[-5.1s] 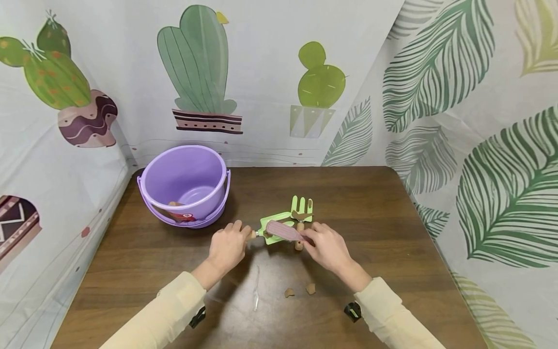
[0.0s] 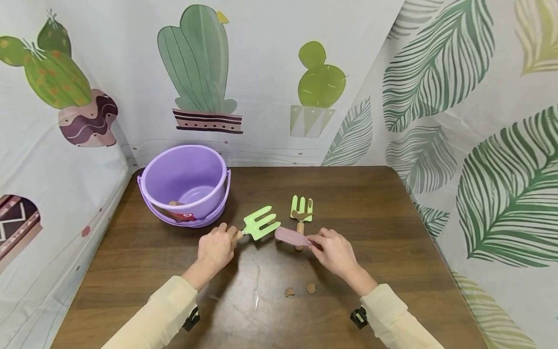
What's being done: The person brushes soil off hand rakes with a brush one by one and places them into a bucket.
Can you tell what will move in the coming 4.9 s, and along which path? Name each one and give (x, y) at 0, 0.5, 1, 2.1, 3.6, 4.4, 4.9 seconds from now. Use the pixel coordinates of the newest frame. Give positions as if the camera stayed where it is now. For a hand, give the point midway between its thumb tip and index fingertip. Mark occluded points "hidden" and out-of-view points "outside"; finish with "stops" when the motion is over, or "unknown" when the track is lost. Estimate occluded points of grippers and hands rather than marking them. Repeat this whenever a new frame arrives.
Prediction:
pink brush: (301, 239) (302, 237) (303, 234) (303, 231) (303, 224) (299, 222) (292, 223)
green three-pronged hand rake with wooden handle: (244, 232) (244, 233) (243, 233) (247, 235) (254, 239) (257, 241) (259, 247)
left hand: (233, 241) (233, 241) (233, 243) (243, 247) (252, 253) (259, 256) (262, 261)
right hand: (311, 244) (313, 242) (314, 239) (315, 236) (314, 230) (310, 228) (305, 228)

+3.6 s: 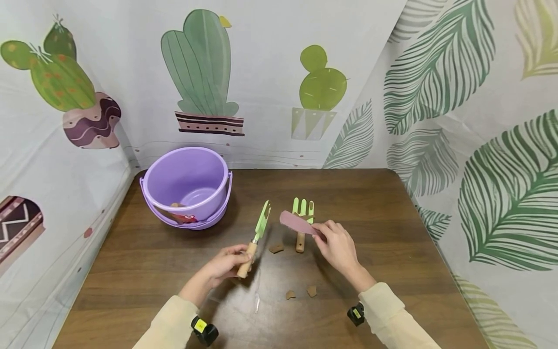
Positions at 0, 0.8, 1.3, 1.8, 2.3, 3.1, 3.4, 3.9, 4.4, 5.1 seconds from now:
pink brush: (304, 226) (301, 224) (294, 225) (289, 229) (290, 229) (293, 227) (295, 227) (301, 228) (292, 230) (296, 229)
green three-pronged hand rake with wooden handle: (255, 240) (258, 242) (260, 249) stops
left hand: (254, 255) (260, 258) (263, 262) (264, 265) (264, 266) (260, 266) stops
right hand: (316, 232) (312, 230) (307, 230) (301, 231) (302, 231) (306, 229) (308, 230) (312, 231) (304, 234) (308, 233)

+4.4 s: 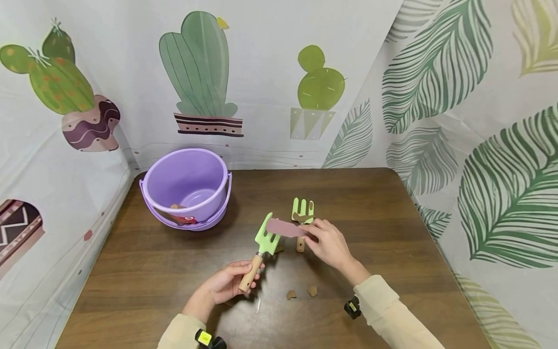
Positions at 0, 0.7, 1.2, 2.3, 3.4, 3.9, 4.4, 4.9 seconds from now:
pink brush: (292, 230) (296, 229) (299, 229) (296, 231) (301, 230) (304, 228) stops
green three-pronged hand rake with wooden handle: (260, 253) (260, 254) (260, 255) (261, 257) (258, 258) (254, 256) (250, 257) (248, 256)
left hand: (260, 269) (260, 270) (260, 270) (262, 272) (257, 272) (254, 271) (250, 272) (248, 273)
right hand: (304, 234) (307, 233) (311, 233) (307, 234) (314, 234) (316, 233) stops

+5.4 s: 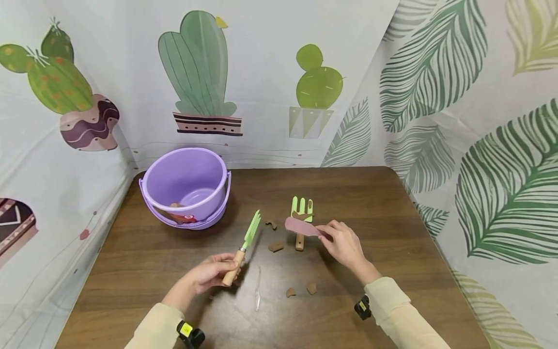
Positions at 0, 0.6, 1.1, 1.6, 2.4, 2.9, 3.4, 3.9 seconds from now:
green three-pronged hand rake with wooden handle: (243, 249) (240, 239) (239, 228) (237, 222) (225, 208) (210, 193) (198, 184) (184, 178)
left hand: (241, 265) (237, 252) (235, 239) (233, 233) (220, 218) (202, 203) (189, 192) (176, 186)

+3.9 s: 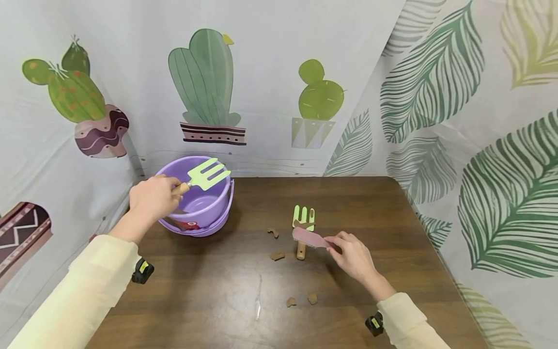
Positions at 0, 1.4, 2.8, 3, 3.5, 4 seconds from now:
pink brush: (316, 239) (318, 242) (323, 243) (325, 242) (329, 242) (334, 243)
green three-pronged hand rake with wooden handle: (189, 184) (177, 187) (197, 205) stops
left hand: (181, 191) (172, 188) (179, 190) (186, 186) (215, 185) (249, 196)
right hand: (328, 246) (330, 249) (335, 250) (337, 249) (341, 249) (346, 251)

